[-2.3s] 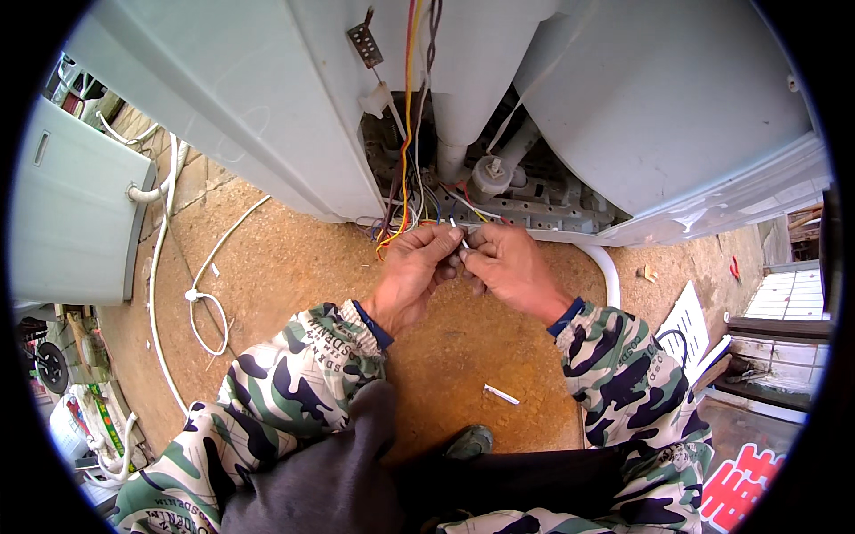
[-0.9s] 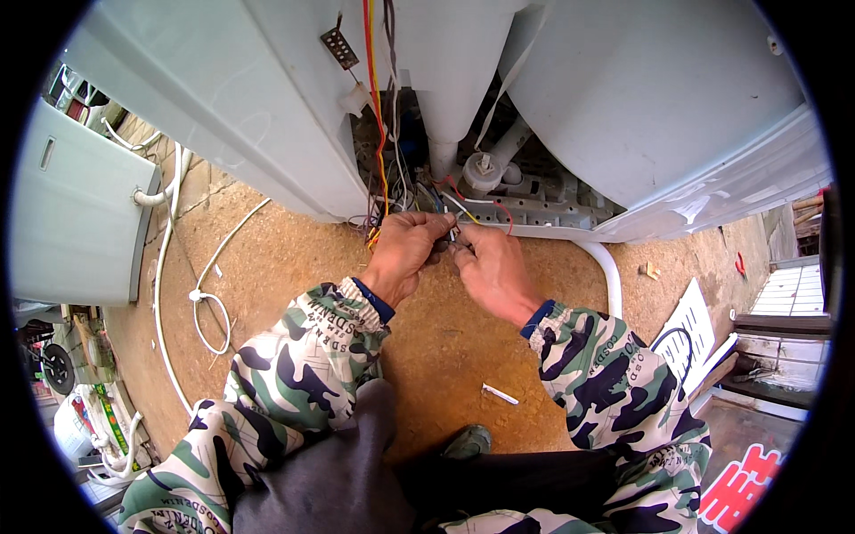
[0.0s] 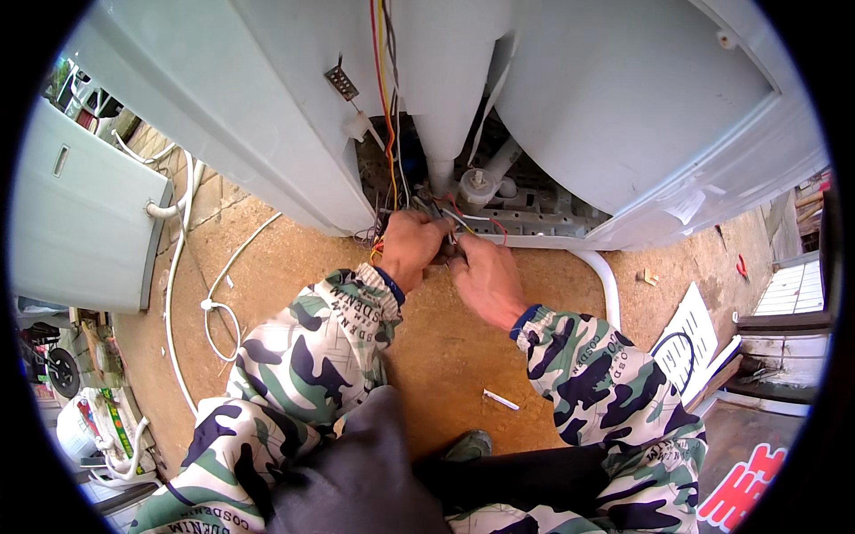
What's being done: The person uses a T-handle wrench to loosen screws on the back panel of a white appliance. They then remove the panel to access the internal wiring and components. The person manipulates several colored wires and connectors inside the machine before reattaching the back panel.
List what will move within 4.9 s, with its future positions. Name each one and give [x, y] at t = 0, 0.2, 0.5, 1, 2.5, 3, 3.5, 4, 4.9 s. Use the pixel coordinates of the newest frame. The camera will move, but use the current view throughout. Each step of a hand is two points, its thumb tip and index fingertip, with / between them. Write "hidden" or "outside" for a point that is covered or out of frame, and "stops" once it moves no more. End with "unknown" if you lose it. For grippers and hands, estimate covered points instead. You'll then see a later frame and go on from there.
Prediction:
left hand: [450, 218]/[450, 232] [445, 211]/[443, 220] [438, 214]/[436, 212] [435, 218]/[437, 229] [442, 225]/[438, 236] [438, 215]/[439, 226] [438, 216]/[437, 228] [441, 215]/[441, 225] [440, 226]/[442, 233]
right hand: [457, 257]/[460, 254] [462, 252]/[466, 249] [455, 250]/[463, 248] [448, 244]/[455, 250] [451, 260]/[457, 254] [448, 260]/[454, 250] [449, 259]/[456, 252] [452, 258]/[460, 252] [479, 229]/[487, 222]

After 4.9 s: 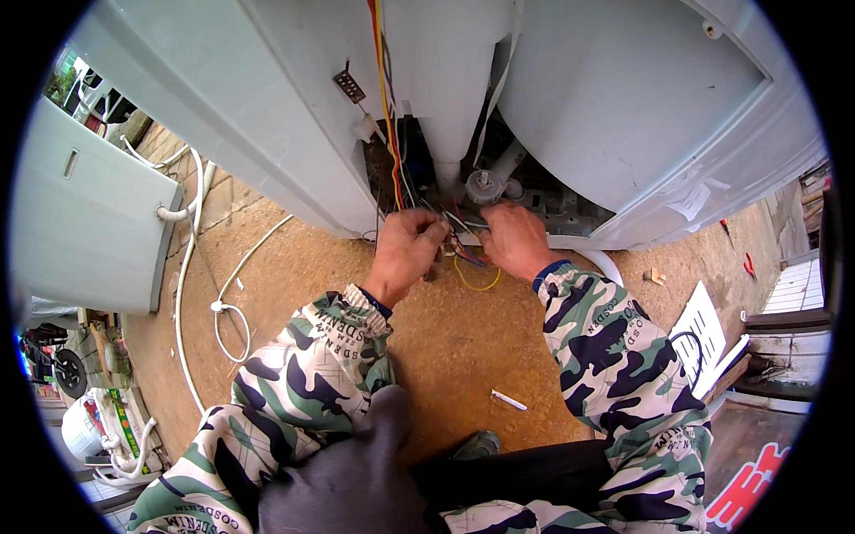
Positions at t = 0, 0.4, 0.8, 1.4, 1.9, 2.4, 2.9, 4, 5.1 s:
left hand: [443, 227]/[445, 234] [437, 201]/[433, 185] [449, 206]/[452, 195] [455, 215]/[452, 209] [451, 223]/[453, 217] stops

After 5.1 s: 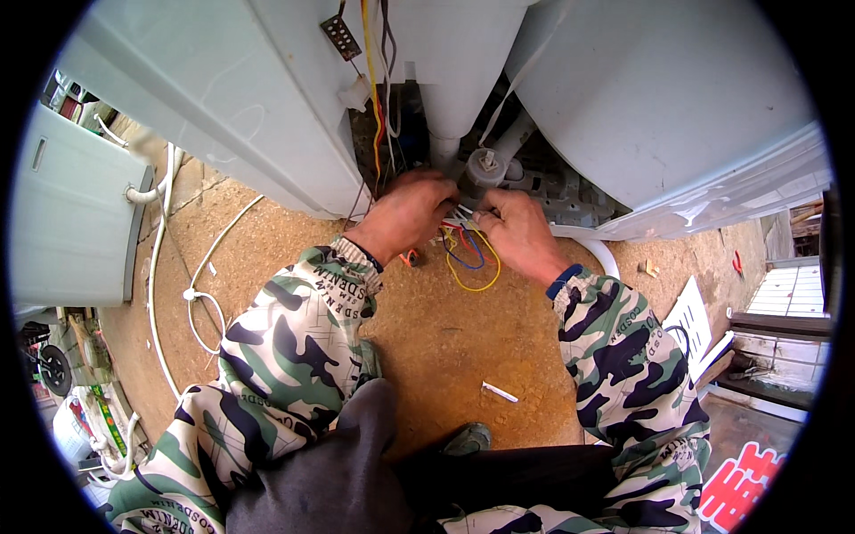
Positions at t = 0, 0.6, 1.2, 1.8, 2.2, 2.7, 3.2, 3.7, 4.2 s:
bundle of colored wires: [454, 222] [452, 222] [454, 221] [454, 223] [454, 224] [456, 221] [454, 222] [456, 225] [416, 224]
left hand: [446, 207]/[450, 199] [444, 203]/[450, 201] [444, 202]/[451, 196] [440, 203]/[448, 194] [447, 208]/[456, 196] [445, 205]/[451, 193] [440, 209]/[449, 198] [446, 208]/[450, 195] [387, 469]/[381, 461]
right hand: [482, 214]/[485, 213] [474, 213]/[476, 209] [474, 208]/[480, 212] [477, 208]/[481, 208] [473, 211]/[478, 213] [475, 208]/[480, 209] [469, 209]/[472, 208] [474, 202]/[483, 207] [457, 124]/[486, 154]

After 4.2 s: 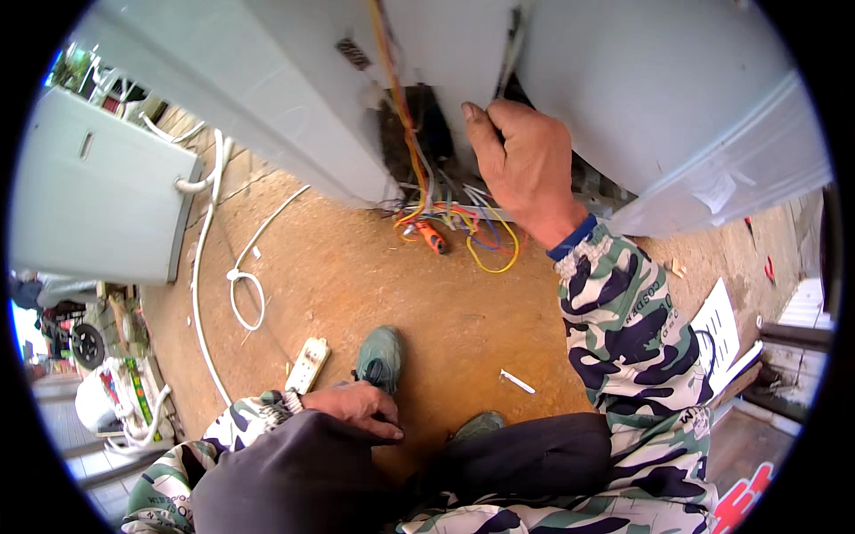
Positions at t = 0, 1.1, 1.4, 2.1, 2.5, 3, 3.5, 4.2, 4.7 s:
white power plug with cord: [234, 275] [225, 274] [217, 285] [256, 380] [263, 374] [265, 374] [267, 374] [276, 371] [281, 372]
left hand: [400, 442]/[396, 435] [254, 259]/[241, 266] [251, 279]/[241, 274] [297, 389]/[291, 376] [302, 386]/[301, 373] [299, 383]/[300, 371] [296, 383]/[296, 371] [299, 386]/[306, 371] [300, 387]/[307, 369]
right hand: [469, 118]/[498, 144] [474, 307]/[494, 306] [490, 312]/[503, 310] [481, 313]/[493, 310] [483, 313]/[496, 311] [481, 314]/[494, 311] [483, 314]/[496, 312] [480, 315]/[490, 314] [467, 315]/[481, 311]

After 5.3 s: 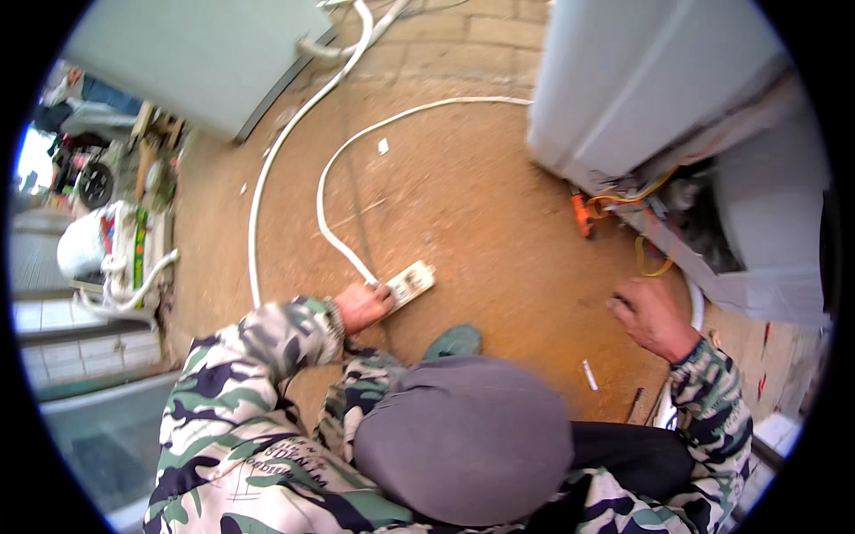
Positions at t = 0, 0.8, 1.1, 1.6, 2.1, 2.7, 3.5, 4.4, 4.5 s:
left hand: [375, 310]/[387, 299] [423, 289]/[419, 257] [430, 285]/[424, 257] [340, 302]/[336, 294] [368, 310]/[365, 307] [399, 315]/[393, 310] [476, 358]/[459, 362] [468, 350]/[452, 358] [468, 350]/[452, 358]
right hand: [612, 305]/[624, 306] [600, 296]/[614, 296] [599, 288]/[611, 288] [627, 313]/[636, 314] [614, 312]/[623, 311] [612, 319]/[621, 318] [605, 324]/[614, 322] [599, 324]/[603, 315] [598, 323]/[603, 315]

